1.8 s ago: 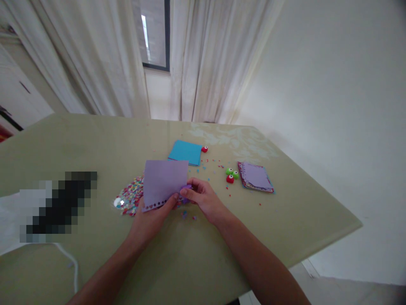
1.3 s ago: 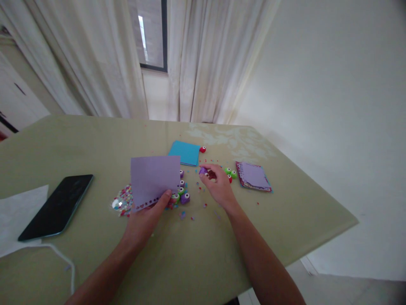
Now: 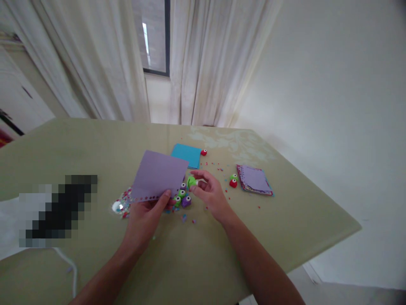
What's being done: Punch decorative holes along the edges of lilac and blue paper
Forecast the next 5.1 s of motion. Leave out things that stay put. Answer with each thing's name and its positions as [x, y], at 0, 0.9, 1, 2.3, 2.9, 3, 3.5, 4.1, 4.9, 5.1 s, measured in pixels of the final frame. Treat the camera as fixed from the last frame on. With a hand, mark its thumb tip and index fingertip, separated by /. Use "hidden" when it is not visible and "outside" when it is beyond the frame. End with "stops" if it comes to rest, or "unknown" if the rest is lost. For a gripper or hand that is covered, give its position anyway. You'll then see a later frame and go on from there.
lilac paper sheet with punched edge: [159, 176] [160, 178] [160, 178] [168, 181] [163, 180] [161, 180] [159, 181] [156, 180] [159, 179] [161, 180]
green mini craft punch: [192, 182] [185, 188] [185, 188] [185, 192] [194, 182] [203, 175] [202, 182] stops
red mini craft punch: [233, 182] [233, 182] [233, 182] [233, 182] [233, 182] [233, 182] [227, 181] [223, 180] [187, 188] [186, 190]
left hand: [173, 191]/[171, 196] [173, 192]/[171, 196] [173, 192]/[171, 197] [178, 197]/[176, 204] [176, 194]/[173, 199] [174, 194]/[172, 200] [172, 193]/[172, 203] [171, 191]/[168, 202] [175, 192]/[171, 197] [175, 193]/[172, 200]
right hand: [190, 186]/[192, 175] [177, 198]/[184, 183] [177, 198]/[185, 184] [179, 194]/[181, 195] [188, 185]/[190, 181] [199, 181]/[199, 173] [214, 177]/[215, 172] [221, 181]/[223, 180] [179, 199]/[182, 183] [178, 200]/[181, 187]

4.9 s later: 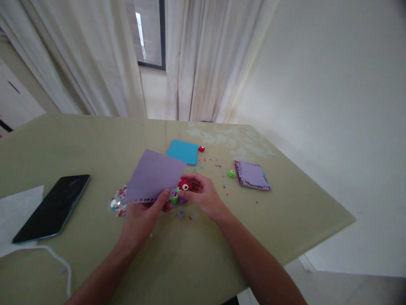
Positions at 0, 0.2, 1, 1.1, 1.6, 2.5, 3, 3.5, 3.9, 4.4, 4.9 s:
lilac paper sheet with punched edge: [155, 176] [157, 177] [159, 179] [160, 179] [163, 181] [163, 176] [162, 174] [160, 176] [154, 175] [153, 175] [158, 177]
red mini craft punch: [183, 185] [182, 186] [184, 186] [183, 187] [181, 188] [188, 183] [206, 173] [206, 181] stops
green mini craft punch: [232, 174] [232, 174] [232, 174] [232, 174] [232, 174] [232, 174] [232, 174] [230, 175] [230, 175] [194, 178] [183, 186]
left hand: [172, 189]/[168, 195] [172, 190]/[169, 197] [173, 192]/[169, 197] [174, 192]/[169, 198] [176, 194]/[172, 199] [175, 193]/[171, 199] [172, 192]/[169, 205] [170, 191]/[168, 197] [170, 190]/[166, 199] [170, 189]/[165, 196] [171, 191]/[166, 203]
right hand: [176, 196]/[179, 180] [175, 197]/[178, 184] [179, 189]/[179, 185] [180, 187]/[180, 185] [179, 186]/[182, 191] [184, 184]/[188, 181] [199, 174]/[200, 172] [216, 171]/[216, 167] [230, 177]/[227, 173] [188, 183]/[194, 174] [175, 196]/[183, 183]

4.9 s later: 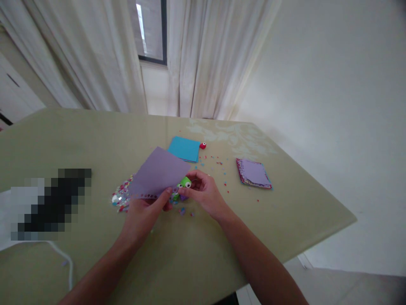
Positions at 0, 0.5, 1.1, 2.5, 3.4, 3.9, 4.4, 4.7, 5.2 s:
lilac paper sheet with punched edge: [159, 173] [165, 175] [166, 177] [163, 172] [148, 167] [138, 165] [84, 166] [89, 166] [90, 166]
green mini craft punch: [185, 183] [186, 183] [184, 186] [214, 180] [199, 178] [199, 178] hidden hidden hidden
bunch of colorful mini craft punches: [177, 189] [177, 189] [177, 189] [177, 189] [177, 189] [177, 189] [157, 190] [161, 188] [165, 181]
left hand: [173, 188]/[168, 199] [176, 191]/[169, 201] [177, 192]/[168, 205] [173, 189]/[165, 202] [162, 180]/[157, 191] [153, 175]/[151, 187] [117, 170]/[122, 172] stops
right hand: [176, 193]/[184, 180] [184, 183]/[186, 186] [182, 184]/[182, 186] [212, 168]/[211, 169] [207, 151]/[203, 143] [201, 156]/[200, 149] [150, 189]/[156, 166] [153, 183]/[152, 174] [158, 178]/[157, 169]

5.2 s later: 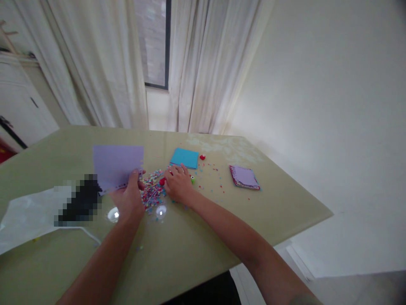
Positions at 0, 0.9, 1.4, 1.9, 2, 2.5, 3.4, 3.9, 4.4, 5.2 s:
lilac paper sheet with punched edge: [119, 168] [119, 166] [121, 167] [123, 167] [125, 167] [129, 168] [159, 170] [166, 172] [172, 176] [177, 179]
bunch of colorful mini craft punches: [173, 180] [179, 180] [194, 179] [201, 178] [202, 177] [210, 172] [212, 169] stops
green mini craft punch: hidden [181, 199] [197, 195] [199, 195] [199, 192] [200, 189] [201, 184] [195, 179] [195, 178] [192, 185]
left hand: [138, 171]/[140, 173] [139, 170]/[141, 173] [140, 171]/[142, 174] [142, 171]/[143, 174] [143, 171]/[145, 175] [146, 173]/[147, 178] [166, 178]/[164, 190] [173, 180]/[171, 192] [178, 183]/[173, 198] [181, 188]/[175, 199]
right hand: [165, 181]/[163, 174] [163, 179]/[163, 173] [184, 177]/[183, 174] [195, 183]/[197, 178] [193, 191]/[194, 180] [192, 180]/[190, 175] [203, 185]/[201, 180] [190, 184]/[191, 176] [189, 182]/[191, 181] [191, 180]/[190, 187]

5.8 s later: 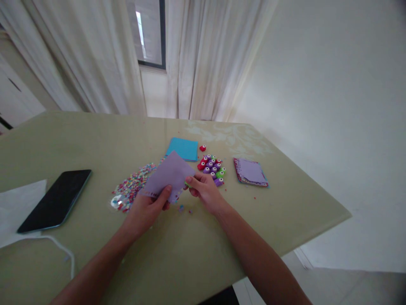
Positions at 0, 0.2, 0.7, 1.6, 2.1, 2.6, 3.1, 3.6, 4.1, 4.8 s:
lilac paper sheet with punched edge: [169, 177] [161, 171] [152, 167] [167, 174] [165, 173] [168, 176] [170, 176] [162, 171] [142, 164] [149, 166]
green mini craft punch: [187, 185] [183, 185] [171, 186] stops
purple mini craft punch: hidden hidden [207, 171] [202, 169] [190, 178] [191, 178] [191, 179] [195, 175] [175, 185] [171, 181]
left hand: [173, 187]/[167, 198] [169, 182]/[164, 194] [165, 181]/[158, 195] [172, 186]/[171, 185] [171, 184]/[168, 184] [174, 187]/[172, 185] [174, 188]/[173, 188] [170, 185]/[168, 185] [151, 177]/[150, 180] [163, 181]/[158, 187]
right hand: [184, 177]/[186, 185] [189, 175]/[191, 176] [180, 186]/[180, 177] [199, 172]/[200, 167] [185, 180]/[188, 176] [190, 176]/[190, 178] [189, 176]/[190, 181] [192, 171]/[192, 174] [177, 191]/[177, 180] [201, 171]/[196, 163]

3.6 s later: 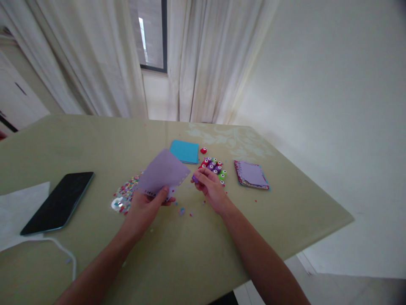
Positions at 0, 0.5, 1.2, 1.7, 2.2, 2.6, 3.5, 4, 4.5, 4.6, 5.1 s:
lilac paper sheet with punched edge: [163, 174] [143, 167] [150, 168] [167, 170] [163, 170] [161, 169] [167, 171] [170, 172] [169, 173] [169, 173] [165, 172]
purple mini craft punch: [195, 178] [176, 187] [172, 184] hidden hidden hidden hidden hidden hidden hidden hidden
red mini craft punch: [202, 168] [202, 168] [201, 169] [199, 174] [190, 179] [189, 180] [186, 186] [187, 185] stops
left hand: [171, 187]/[168, 187] [152, 180]/[151, 182] [164, 184]/[159, 190] [165, 183]/[159, 191] [167, 183]/[161, 181] [167, 182]/[162, 181] [172, 184]/[167, 182] [175, 184]/[169, 183] [176, 184]/[171, 183] [175, 184]/[171, 182] [172, 183]/[167, 182]
right hand: [192, 174]/[193, 177] [178, 194]/[177, 182] [202, 173]/[197, 165] [194, 178]/[196, 173] [185, 185]/[187, 181] [185, 185]/[188, 182] [182, 191]/[182, 186] [181, 191]/[183, 185] [181, 191]/[184, 186] [181, 191]/[184, 186] [183, 188]/[186, 180]

